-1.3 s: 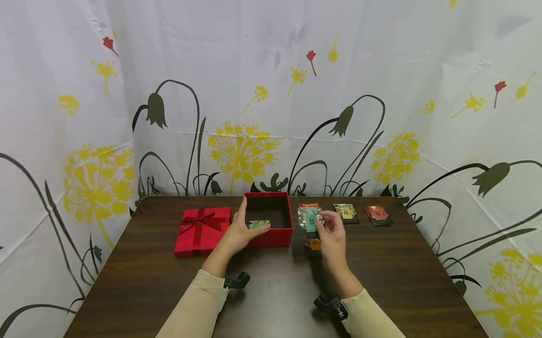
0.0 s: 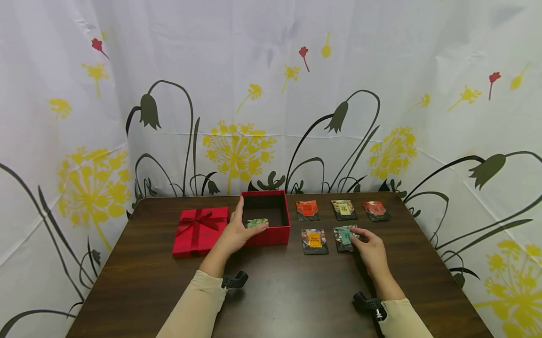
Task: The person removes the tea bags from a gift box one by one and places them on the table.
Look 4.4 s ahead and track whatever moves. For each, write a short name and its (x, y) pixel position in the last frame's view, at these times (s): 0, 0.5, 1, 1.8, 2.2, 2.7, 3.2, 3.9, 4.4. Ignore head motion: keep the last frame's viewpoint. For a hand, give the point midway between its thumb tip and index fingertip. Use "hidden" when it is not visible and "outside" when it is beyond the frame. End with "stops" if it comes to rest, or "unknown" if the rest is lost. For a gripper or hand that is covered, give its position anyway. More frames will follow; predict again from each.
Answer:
right hand: (338, 231) (337, 236) (336, 237) (341, 233) (347, 229) (322, 218) (287, 209) (260, 194) (253, 198)

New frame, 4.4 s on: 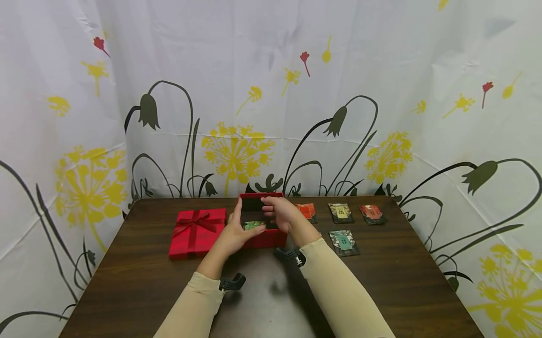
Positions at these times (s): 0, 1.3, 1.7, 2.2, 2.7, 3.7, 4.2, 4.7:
green tea bag packet: (253, 225) (253, 225) (250, 225) (251, 221) (254, 216) (258, 208) (264, 209) (309, 212)
right hand: (251, 200) (241, 214) (241, 221) (245, 220) (246, 214) (251, 200) (258, 200) (304, 210)

